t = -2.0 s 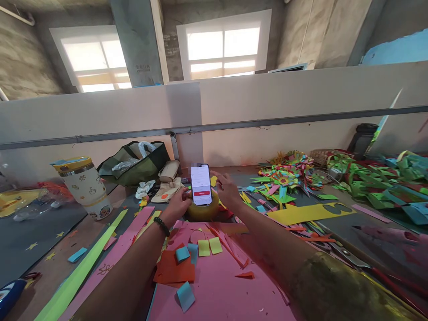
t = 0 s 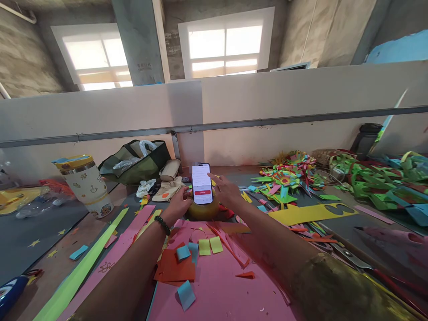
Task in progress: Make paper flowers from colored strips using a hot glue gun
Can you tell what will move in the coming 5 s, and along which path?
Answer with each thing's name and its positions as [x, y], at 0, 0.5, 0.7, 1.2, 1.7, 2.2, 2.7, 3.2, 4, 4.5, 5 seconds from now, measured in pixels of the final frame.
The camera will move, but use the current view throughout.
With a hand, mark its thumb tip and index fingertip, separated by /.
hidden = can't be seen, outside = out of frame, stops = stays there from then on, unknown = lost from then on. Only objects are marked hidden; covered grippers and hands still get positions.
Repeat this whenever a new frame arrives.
left hand: [192, 203]/[193, 187] [192, 203]/[193, 188] [192, 203]/[193, 188] [192, 203]/[194, 188] [192, 203]/[193, 188] [191, 203]/[193, 187] [191, 203]/[193, 187] [192, 203]/[193, 188] [192, 203]/[193, 188] [192, 203]/[194, 188] [180, 179]/[179, 176]
right hand: [215, 185]/[209, 173] [216, 185]/[210, 171] [216, 185]/[210, 171] [215, 186]/[207, 176] [215, 185]/[209, 173] [215, 186]/[207, 175] [213, 188]/[204, 176] [216, 184]/[208, 175] [216, 186]/[209, 183] [220, 182]/[214, 176] [230, 164]/[224, 168]

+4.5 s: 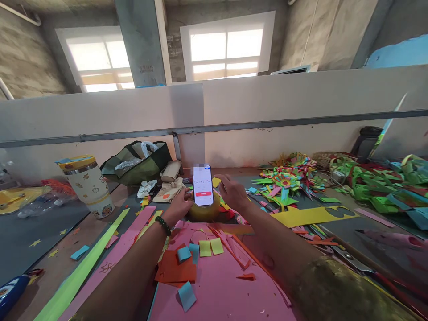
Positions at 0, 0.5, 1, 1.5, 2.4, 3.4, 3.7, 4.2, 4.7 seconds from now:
left hand: [193, 205]/[195, 189] [181, 180]/[181, 178] [178, 176]/[178, 172] [178, 175]/[177, 171] [190, 169]/[190, 168] unknown
right hand: [221, 184]/[214, 177] [231, 166]/[225, 170] [230, 163]/[231, 181] [225, 164]/[228, 166] [229, 136]/[232, 135] outside outside [254, 256]/[246, 243] [239, 259]/[247, 261]

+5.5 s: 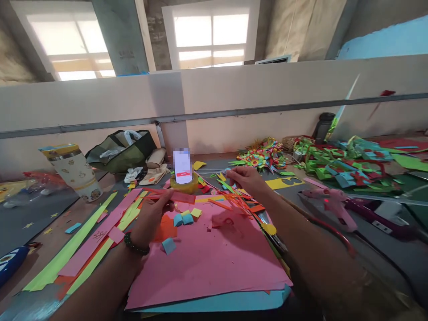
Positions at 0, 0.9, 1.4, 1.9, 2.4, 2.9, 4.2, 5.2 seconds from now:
pink paper strip: hidden [210, 175] [188, 206] [206, 195] hidden hidden hidden hidden
thin orange-pink paper strip: hidden hidden hidden hidden hidden hidden [207, 212] [200, 202]
left hand: [176, 191]/[178, 199] [184, 195]/[190, 198] [192, 200]/[194, 208] [169, 188]/[173, 188] [180, 196]/[183, 196] [180, 191]/[187, 197] [209, 210]/[209, 216] [202, 202]/[204, 203]
right hand: [221, 176]/[224, 187] [216, 184]/[219, 193] [202, 208]/[203, 204] [217, 194]/[219, 195] [235, 203]/[238, 202] [225, 179]/[224, 182] [202, 201]/[204, 210] [209, 203]/[212, 210]

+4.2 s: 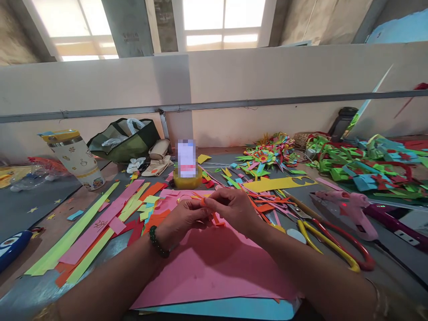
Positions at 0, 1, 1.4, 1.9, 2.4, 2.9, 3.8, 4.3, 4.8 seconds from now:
thin orange-pink paper strip: [211, 210] [204, 199] [202, 199] [203, 210] [183, 200] stops
left hand: [215, 208]/[214, 215] [208, 200]/[209, 200] [209, 200]/[208, 206] [208, 200]/[206, 202] [179, 175]/[177, 174] [156, 166]/[152, 173] [121, 154]/[118, 164] [164, 237]/[167, 215] [162, 233]/[164, 214]
right hand: [207, 198]/[210, 207] [215, 200]/[217, 208] [210, 206]/[212, 212] [202, 201]/[201, 213] [237, 201]/[246, 206] [249, 159]/[249, 176] [244, 163]/[243, 165] [226, 178]/[225, 180] [224, 180]/[224, 184]

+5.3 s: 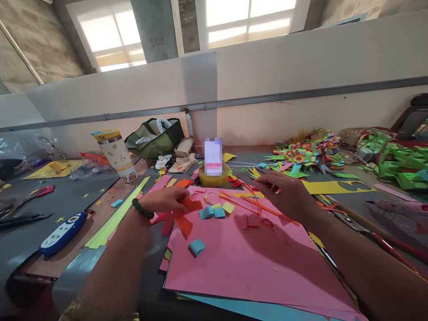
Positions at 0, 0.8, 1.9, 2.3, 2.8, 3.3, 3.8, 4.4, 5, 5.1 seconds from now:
orange paper piece: [187, 212] [181, 218] [174, 228] [173, 232] [167, 232] [164, 225] [190, 195] [194, 197] [198, 198] [201, 199]
left hand: [189, 212]/[187, 209] [183, 214]/[187, 213] [175, 229]/[178, 231] [170, 239]/[181, 229] [164, 244]/[166, 234] [163, 237]/[166, 231] [197, 208]/[197, 207] [190, 188]/[188, 194] [202, 205]/[195, 211] [202, 209]/[197, 213]
right hand: [256, 183]/[255, 187] [254, 188]/[252, 192] [253, 192]/[251, 197] [254, 193]/[250, 198] [252, 195]/[250, 202] [249, 201]/[249, 209] [247, 206]/[245, 213] [206, 229]/[199, 221] [217, 225]/[214, 221] [219, 216]/[221, 217]

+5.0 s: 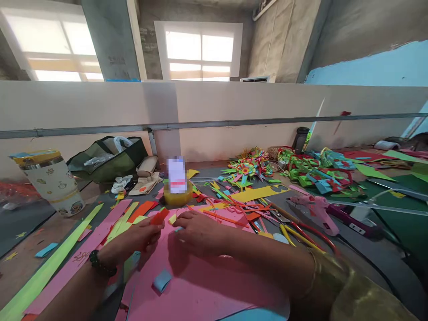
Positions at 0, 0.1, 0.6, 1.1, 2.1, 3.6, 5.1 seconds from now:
orange paper piece: [159, 218] [162, 219] [154, 235] stops
left hand: [164, 225]/[157, 234] [165, 230]/[160, 235] [136, 214]/[133, 222] [138, 243]/[144, 230] [142, 211]/[147, 209] [155, 217]/[163, 213] unknown
right hand: [180, 243]/[178, 240] [182, 233]/[184, 233] [187, 211]/[185, 215] [188, 213]/[185, 217] [181, 292]/[175, 280] [179, 234]/[180, 227] [179, 226]/[172, 214]

